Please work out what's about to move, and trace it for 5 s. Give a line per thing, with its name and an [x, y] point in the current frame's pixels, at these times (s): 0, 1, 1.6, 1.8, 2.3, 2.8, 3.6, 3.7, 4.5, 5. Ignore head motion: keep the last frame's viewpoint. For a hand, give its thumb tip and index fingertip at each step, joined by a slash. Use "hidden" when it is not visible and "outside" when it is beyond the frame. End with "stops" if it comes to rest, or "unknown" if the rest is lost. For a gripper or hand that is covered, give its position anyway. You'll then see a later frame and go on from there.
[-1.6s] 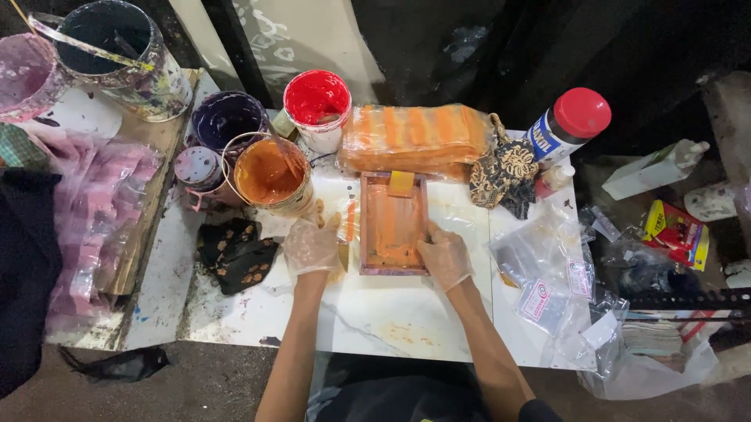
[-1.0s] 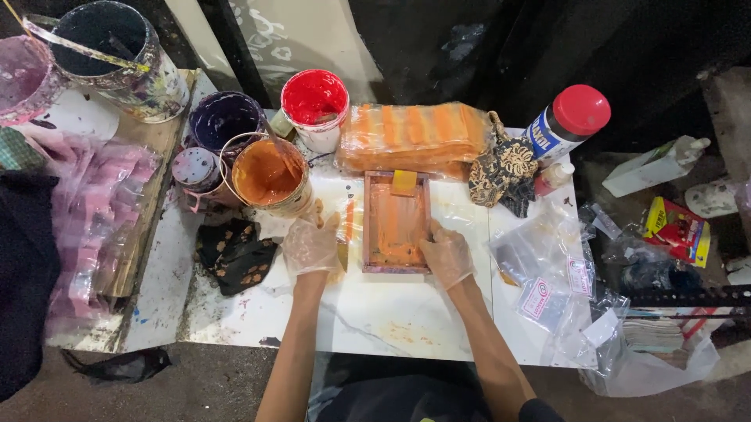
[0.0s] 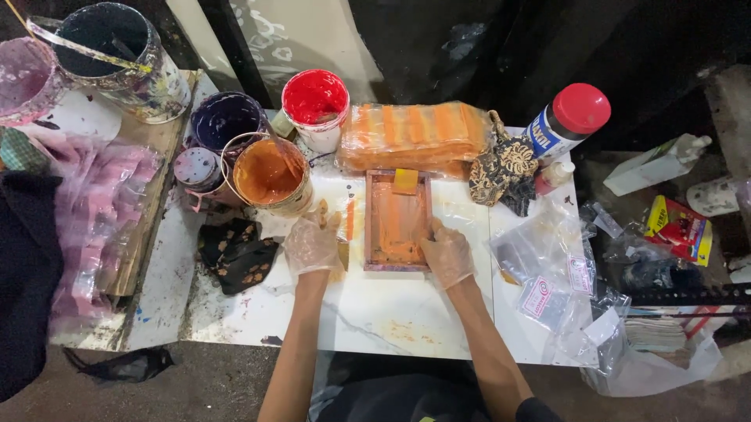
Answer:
small yellow squeegee: [405, 182] [403, 188] [391, 234] [392, 230] [385, 207] [396, 244] [394, 248] [396, 241] [401, 253] [408, 196]
left hand: [339, 218]/[324, 224] [369, 226]/[357, 223] [366, 226]/[360, 229] [366, 225]/[360, 225] [374, 220]/[367, 221] [366, 230]/[368, 210] [366, 223]/[354, 219] [366, 229]/[360, 231] [367, 234]/[368, 229] [370, 230]/[368, 227]
right hand: [423, 240]/[430, 231] [405, 193]/[405, 183] [391, 235]/[397, 243] [395, 229]/[401, 237] [387, 206]/[386, 210] [396, 243]/[405, 248] [394, 250]/[396, 255] [398, 246]/[403, 251] [411, 253]/[411, 263] [409, 200]/[411, 197]

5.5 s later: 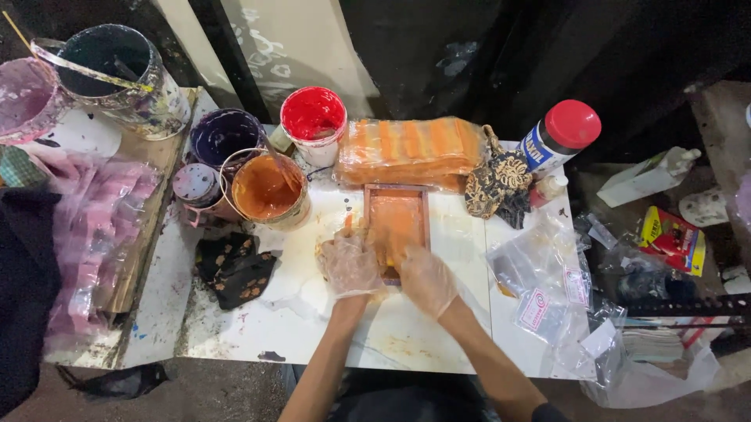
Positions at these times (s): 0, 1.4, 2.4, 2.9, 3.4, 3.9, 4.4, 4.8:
small yellow squeegee: [393, 268] [405, 213] [399, 257] [404, 205] [396, 246] [395, 207] [397, 265] [403, 216]
left hand: [366, 243]/[368, 221] [367, 219]/[374, 204] [362, 212]/[365, 211] [366, 213]/[363, 212] [367, 212]/[365, 214] [372, 211]/[367, 217] [365, 212]/[369, 217] [365, 214]/[370, 218]
right hand: [393, 259]/[402, 267] [400, 217]/[404, 218] [399, 255]/[399, 262] [402, 211]/[409, 213] [396, 253]/[402, 255] [398, 209]/[403, 212] [404, 264]/[404, 275] [397, 215]/[403, 213]

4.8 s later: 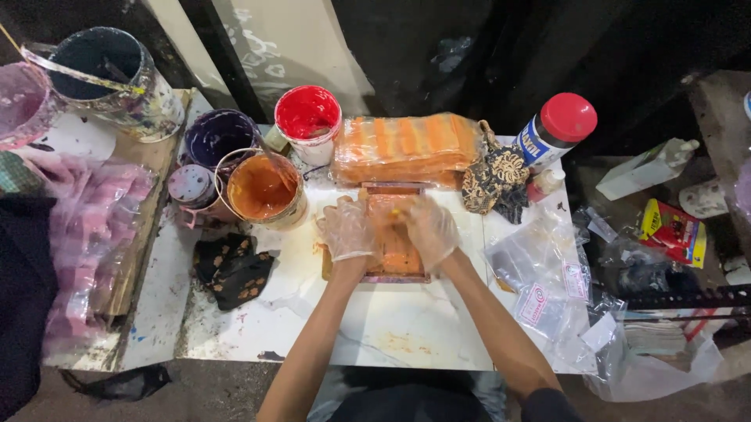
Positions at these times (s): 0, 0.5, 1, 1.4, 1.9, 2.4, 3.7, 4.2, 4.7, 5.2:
wooden screen printing frame with orange ink: [393, 232] [393, 232] [387, 233] [390, 236] [396, 236] [454, 225] [414, 235] stops
small yellow squeegee: [399, 215] [391, 189] [415, 192] stops
left hand: [359, 214]/[365, 218] [367, 193]/[352, 196] [329, 210]/[329, 203] [332, 226]/[315, 223] [333, 228]/[318, 218] [340, 225]/[321, 223] [327, 228]/[322, 224] [328, 229]/[323, 226] [327, 230]/[322, 226] [320, 232]/[317, 222]
right hand: [393, 214]/[398, 212] [400, 192]/[402, 176] [409, 245]/[418, 230] [411, 247]/[421, 251] [422, 243]/[430, 239] [489, 242]/[492, 224] [437, 245]/[445, 240] [441, 246]/[450, 247] [438, 247]/[449, 251] [445, 233]/[456, 228]

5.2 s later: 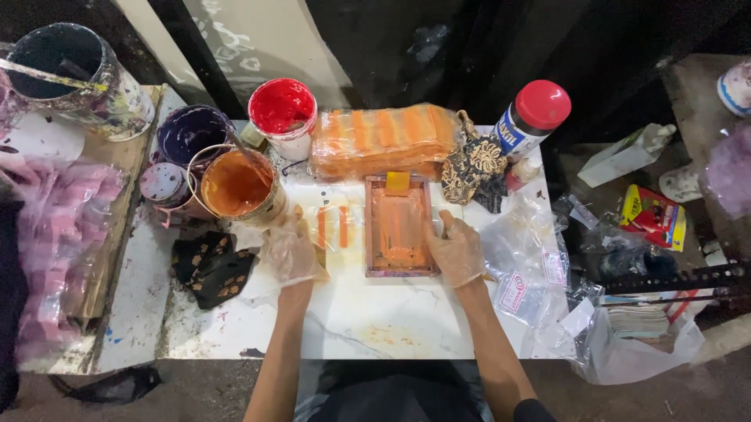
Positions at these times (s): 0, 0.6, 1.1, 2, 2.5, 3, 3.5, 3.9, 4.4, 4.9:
small yellow squeegee: [398, 183] [395, 182] [393, 237] [405, 249] [400, 207] [397, 219] [398, 243] [409, 202] [399, 245] [395, 225]
left hand: [302, 227]/[299, 217] [366, 225]/[370, 208] [373, 218]/[373, 209] [370, 222]/[369, 214] [372, 223]/[370, 219] [376, 222]/[374, 214] [371, 220]/[371, 213] [368, 224]/[372, 213] [369, 224]/[371, 215] [381, 217]/[375, 204]
right hand: [426, 223]/[437, 218] [401, 175]/[405, 181] [403, 232]/[405, 239] [412, 249]/[417, 263] [407, 212]/[408, 222] [406, 208]/[411, 219] [403, 246]/[410, 257] [403, 207]/[414, 210] [404, 251]/[407, 254] [389, 224]/[397, 230]

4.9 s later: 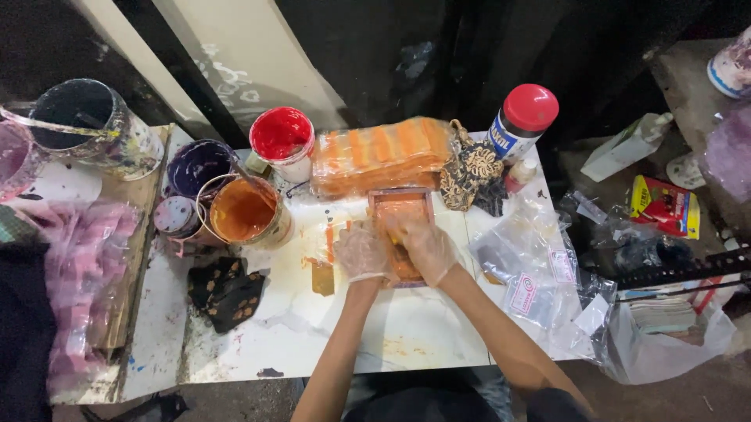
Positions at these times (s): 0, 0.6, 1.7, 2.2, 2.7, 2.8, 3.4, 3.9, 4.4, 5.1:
small yellow squeegee: [398, 236] [415, 210] [406, 255] [414, 212] [406, 244] [407, 223] [404, 241] [410, 235] [401, 195] [414, 196]
left hand: [382, 229]/[375, 217] [373, 234]/[375, 231] [372, 232]/[375, 227] [375, 234]/[376, 225] [376, 235]/[377, 230] [376, 236]/[375, 229] [375, 232]/[376, 227] [373, 230]/[375, 229] [371, 235]/[377, 227] [310, 241]/[302, 247]
right hand: [391, 235]/[399, 241] [410, 214]/[412, 215] [405, 258]/[410, 258] [410, 213]/[415, 215] [401, 238]/[414, 241] [398, 222]/[407, 223] [405, 241]/[415, 249] [408, 234]/[414, 244] [411, 190]/[411, 176] [430, 242]/[441, 231]

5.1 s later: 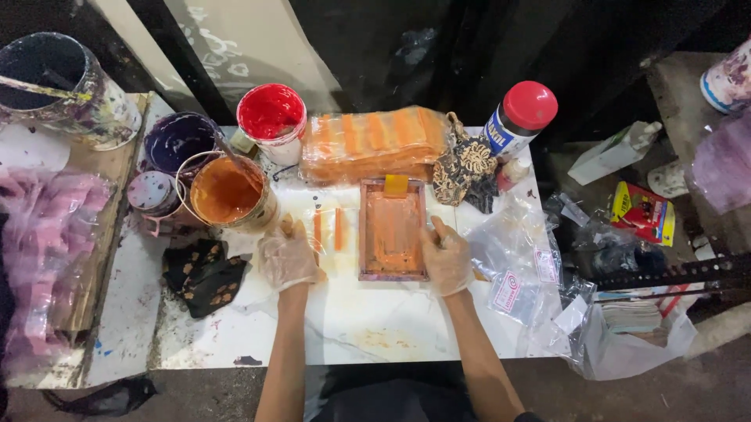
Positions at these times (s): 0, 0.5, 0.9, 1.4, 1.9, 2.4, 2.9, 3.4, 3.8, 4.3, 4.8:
wooden screen printing frame with orange ink: [393, 230] [400, 230] [407, 225] [435, 231] [449, 217] [406, 233] [406, 231] stops
small yellow squeegee: [395, 185] [395, 185] [395, 185] [395, 185] [395, 185] [395, 185] [395, 185] [395, 185] [395, 185] [395, 185] [417, 185]
left hand: [297, 227]/[289, 232] [302, 223]/[301, 230] [303, 223]/[300, 229] [307, 227]/[299, 233] [295, 228]/[291, 222] [291, 225]/[286, 226] [289, 229]/[283, 232] [290, 222]/[284, 228] [287, 224]/[279, 233] [358, 224]/[356, 207] [377, 222]/[378, 211]
right hand: [422, 235]/[434, 224] [426, 234]/[429, 238] [436, 229]/[435, 235] [461, 236]/[461, 226] [474, 225]/[479, 214] [433, 236]/[432, 233] [433, 234]/[435, 237] [436, 234]/[437, 239] [432, 233]/[438, 235] [430, 186]/[428, 171] [409, 195]/[409, 194]

